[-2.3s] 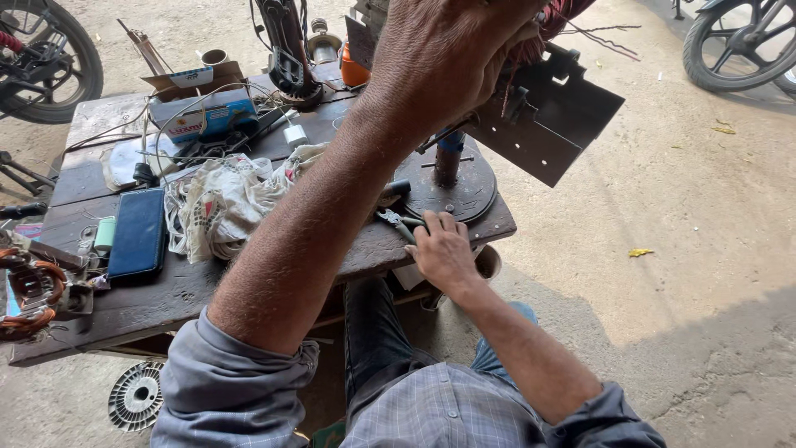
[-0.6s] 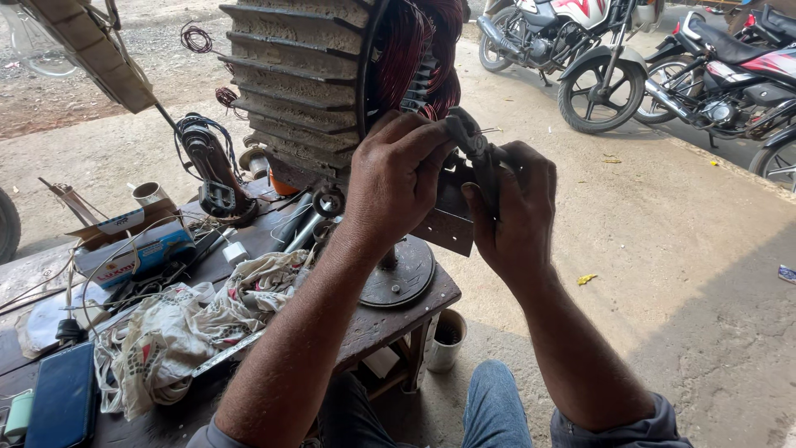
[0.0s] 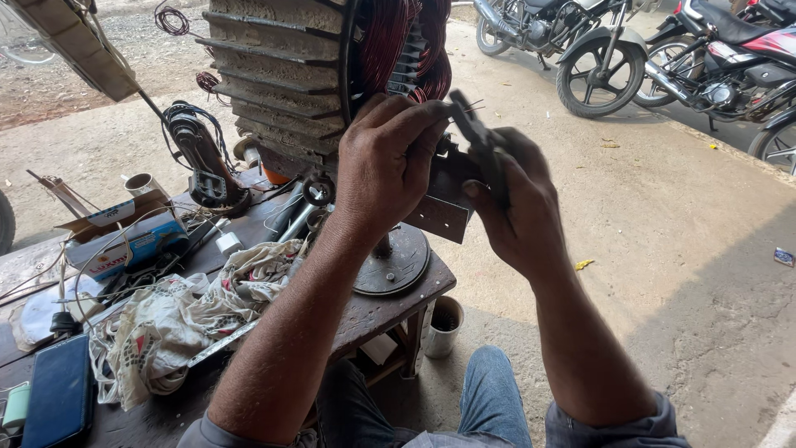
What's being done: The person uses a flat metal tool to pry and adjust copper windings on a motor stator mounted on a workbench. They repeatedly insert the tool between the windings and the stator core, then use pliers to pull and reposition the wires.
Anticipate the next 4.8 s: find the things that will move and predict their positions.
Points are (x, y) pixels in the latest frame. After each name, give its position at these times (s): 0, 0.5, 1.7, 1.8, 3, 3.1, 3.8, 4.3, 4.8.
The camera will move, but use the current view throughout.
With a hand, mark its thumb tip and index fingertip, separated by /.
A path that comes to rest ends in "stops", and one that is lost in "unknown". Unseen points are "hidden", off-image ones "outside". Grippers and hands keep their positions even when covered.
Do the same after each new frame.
pliers with grey-green handles: (479, 143) (488, 155) (356, 319) (348, 325) (327, 316) stops
flat metal blade with black handle: hidden hidden hidden hidden (560, 264) (625, 256) (588, 121) (459, 120) (439, 122)
bunch of copper wire ends: (453, 112) (458, 111) hidden hidden (415, 135) (389, 140) (414, 127) (411, 123) (408, 117)
left hand: (440, 122)/(444, 110) (438, 124)/(446, 108) (416, 152)/(436, 125) (415, 153)/(432, 129) (428, 171)/(441, 170) (381, 145)/(389, 138) (500, 218)/(449, 146) (391, 119)/(399, 112) (398, 137)/(405, 121)
right hand: (467, 183)/(483, 154) (475, 187)/(491, 162) (363, 336)/(373, 318) (353, 339)/(363, 319) (563, 304)/(531, 287) (604, 282)/(554, 269) (570, 190)/(556, 184) (471, 134)/(494, 118) (409, 137)/(441, 122)

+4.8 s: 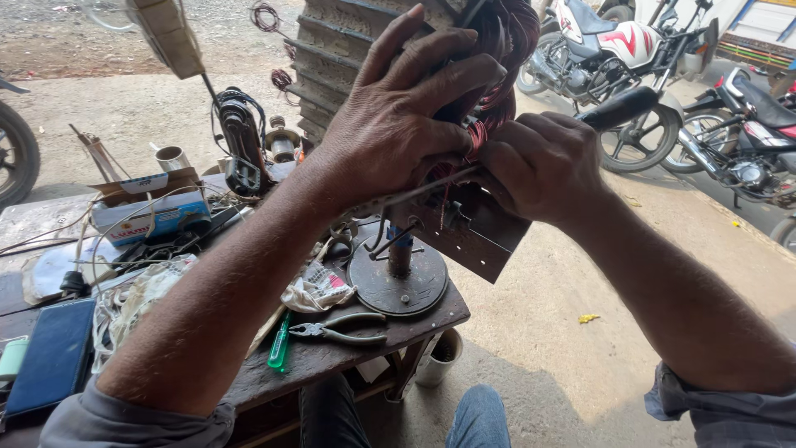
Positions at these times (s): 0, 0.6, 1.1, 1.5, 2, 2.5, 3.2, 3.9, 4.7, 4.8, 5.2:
flat metal blade with black handle: (498, 159) (524, 153) (517, 152) (505, 197) (502, 158) (559, 212) (525, 232) (480, 132) (609, 199) (586, 199) (464, 125)
bunch of copper wire ends: (468, 149) (469, 152) (469, 148) (463, 168) (461, 170) (468, 176) (471, 175) (452, 158) (457, 168) (458, 166) (448, 161)
left hand: (454, 166)/(465, 152) (446, 172)/(461, 155) (453, 171)/(458, 158) (447, 156)/(447, 157) (451, 176)/(452, 155) (450, 164)/(454, 155) (458, 166)/(456, 150) (451, 155)/(442, 143) (452, 156)/(441, 148) (457, 151)/(443, 145) (462, 152)/(444, 138)
right hand: (464, 169)/(500, 160) (474, 168)/(502, 171) (464, 180)/(501, 168) (480, 209)/(519, 192) (456, 185)/(506, 148) (494, 229)/(534, 208) (533, 258)/(513, 245) (457, 166)/(469, 139) (598, 245)/(573, 201) (580, 235)/(551, 203) (461, 168)/(462, 151)

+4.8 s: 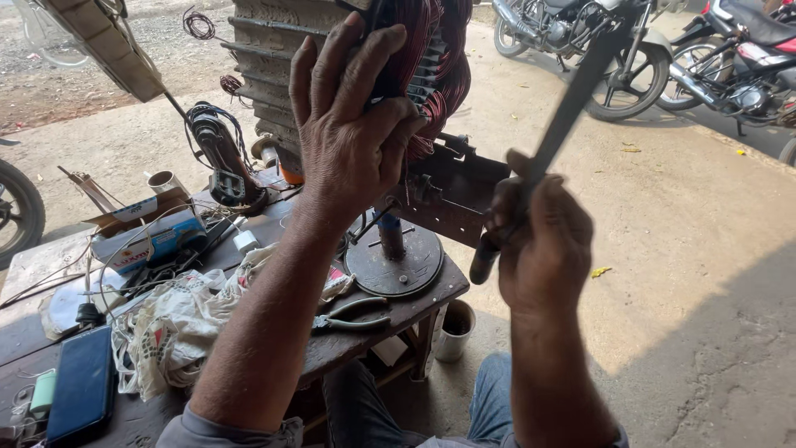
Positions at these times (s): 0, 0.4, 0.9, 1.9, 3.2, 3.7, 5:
flat metal blade with black handle: (547, 149) (418, 98) (437, 106) (555, 160) (429, 127) (530, 119) (459, 120)
right hand: (545, 185)/(516, 160) (422, 140)/(422, 124) (443, 158)/(457, 127) (562, 181)/(558, 178) (446, 138)/(450, 123) (509, 120)/(512, 107) (451, 120)/(441, 74)

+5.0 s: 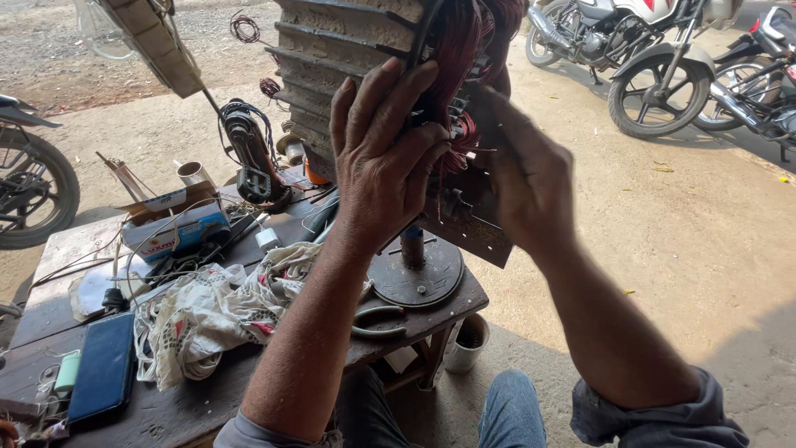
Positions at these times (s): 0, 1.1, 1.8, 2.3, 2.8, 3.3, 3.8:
flat metal blade with black handle: (498, 137) (523, 187) (521, 121) (506, 156) (513, 169) (626, 165) (454, 183)
bunch of copper wire ends: (458, 149) (458, 161) (436, 151) (446, 149) (454, 152) (457, 156) (436, 142)
right hand: (490, 137)/(483, 89) (499, 186)/(529, 192) (439, 165)/(447, 128) (464, 158)/(473, 125) (489, 157)/(492, 126) (630, 125)/(606, 132) (446, 147)/(464, 106)

